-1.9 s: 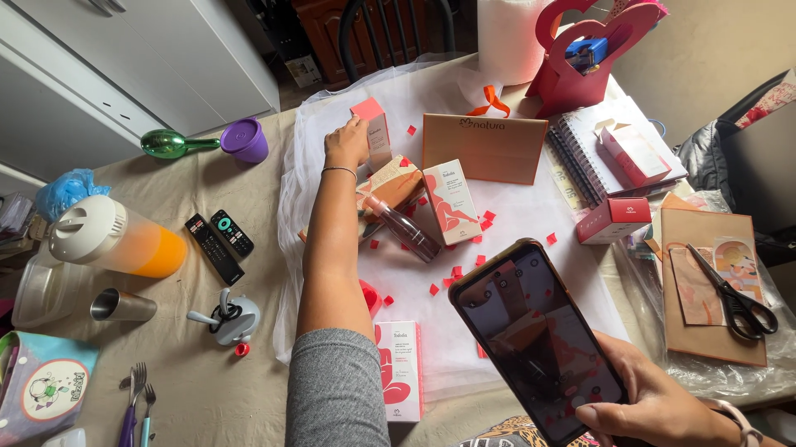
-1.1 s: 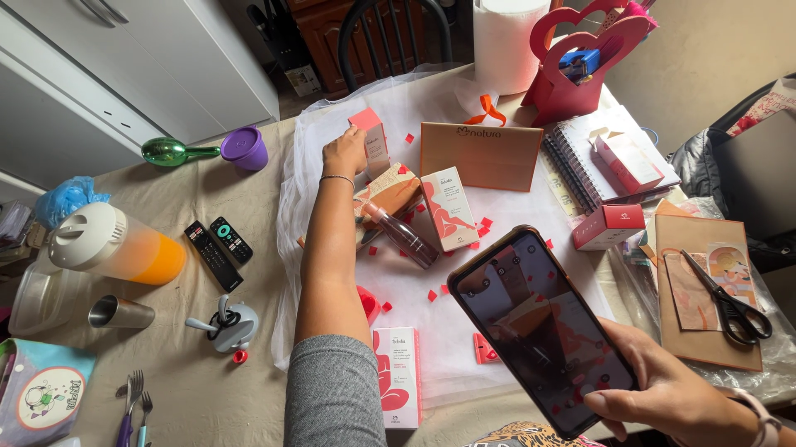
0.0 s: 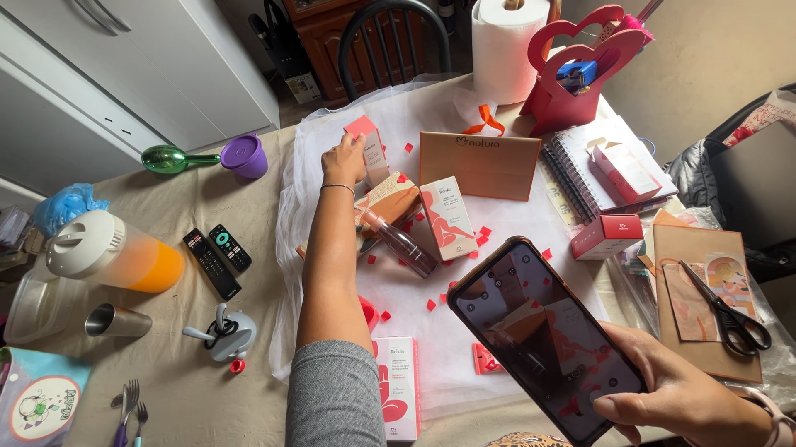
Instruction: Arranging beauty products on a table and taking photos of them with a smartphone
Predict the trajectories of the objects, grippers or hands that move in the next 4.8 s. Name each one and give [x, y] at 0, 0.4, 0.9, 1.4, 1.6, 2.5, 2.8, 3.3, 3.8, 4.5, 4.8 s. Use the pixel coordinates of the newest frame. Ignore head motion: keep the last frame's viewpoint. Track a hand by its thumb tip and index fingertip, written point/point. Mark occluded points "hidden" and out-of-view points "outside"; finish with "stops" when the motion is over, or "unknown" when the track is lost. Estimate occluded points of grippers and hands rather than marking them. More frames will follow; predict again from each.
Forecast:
black smartphone: [547, 340] [544, 341] [544, 340] [547, 339] [549, 340] [556, 341] [575, 337] [590, 328] [579, 332] [569, 325] [564, 320]
tall slim pink and white box: [369, 150] [370, 153] [371, 157] [371, 157] [371, 157] [368, 159] [368, 148] [390, 190] [405, 203] [408, 204] [406, 214]
left hand: [356, 167]/[361, 135] [374, 122]/[365, 145] [366, 108]/[360, 126] [365, 110]/[361, 128] [365, 113]/[361, 126] [368, 154]/[352, 133] [361, 136]/[351, 113] [376, 160]/[369, 146] [378, 182]/[369, 162] [408, 224]/[399, 150] [409, 229]/[389, 159]
right hand: [595, 403]/[554, 365] [592, 400]/[549, 358] [594, 402]/[552, 355] [595, 403]/[553, 343] [599, 405]/[552, 360] [608, 404]/[562, 341] [623, 399]/[592, 328] [629, 394]/[598, 361] [622, 397]/[591, 364] [608, 378]/[569, 329] [605, 370]/[571, 338]

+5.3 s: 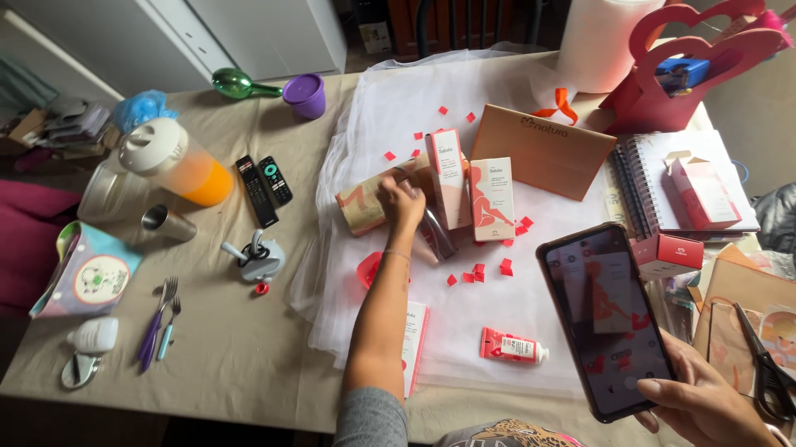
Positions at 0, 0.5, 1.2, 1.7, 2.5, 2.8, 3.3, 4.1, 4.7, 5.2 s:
black smartphone: [606, 322] [604, 320] [601, 311] [596, 305] [598, 310] [598, 308] [597, 308] [580, 313] [564, 305] [526, 292]
dark spray bottle with pink cap: [434, 231] [427, 230] [429, 232] [429, 232] [429, 232] [429, 232] [429, 232] [421, 230] [419, 228] [420, 244]
left hand: [412, 193]/[394, 183] [443, 226]/[419, 222] [462, 157]/[439, 127] [440, 165]/[434, 147] [433, 167]/[427, 146] [434, 170]/[426, 144] [433, 160]/[416, 141] [425, 215]/[409, 212] [413, 220]/[389, 207] [494, 360]/[486, 301]
right hand: [642, 383]/[611, 347] [639, 379]/[609, 337] [633, 367]/[607, 318] [623, 357]/[602, 317] [627, 365]/[602, 333] [627, 363]/[602, 335] [630, 364]/[603, 334] [615, 374]/[590, 341] [597, 363]/[575, 340] [559, 349]/[536, 318]

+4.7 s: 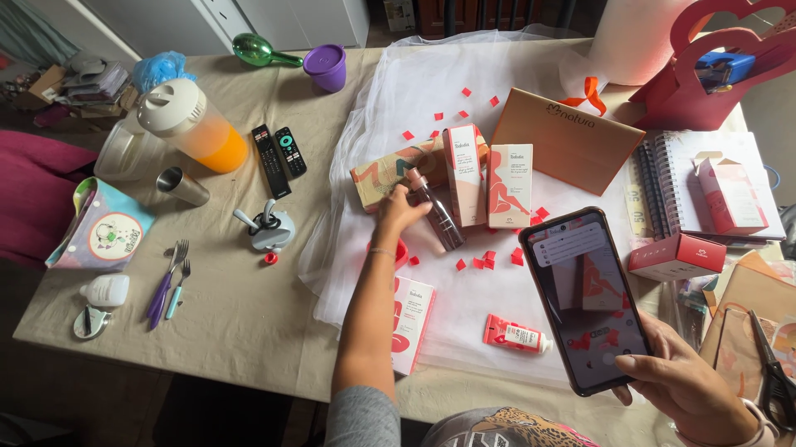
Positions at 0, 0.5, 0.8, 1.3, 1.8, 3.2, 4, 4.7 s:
black smartphone: [586, 300] [550, 284] [547, 270] [589, 293] [655, 281] [596, 276] [572, 287] [556, 307]
left hand: [431, 206]/[407, 191] [511, 349]/[507, 290] [539, 356]/[522, 295] [578, 366]/[563, 336] [680, 343]/[684, 346] [588, 357]/[535, 303] [537, 363]/[532, 323] [509, 401]/[466, 333]
right hand: [617, 361]/[593, 336] [581, 344]/[558, 310] [575, 334]/[568, 308] [644, 364]/[619, 330] [762, 318]/[668, 276] [653, 339]/[598, 267] [606, 358]/[581, 302] [591, 389]/[568, 313]

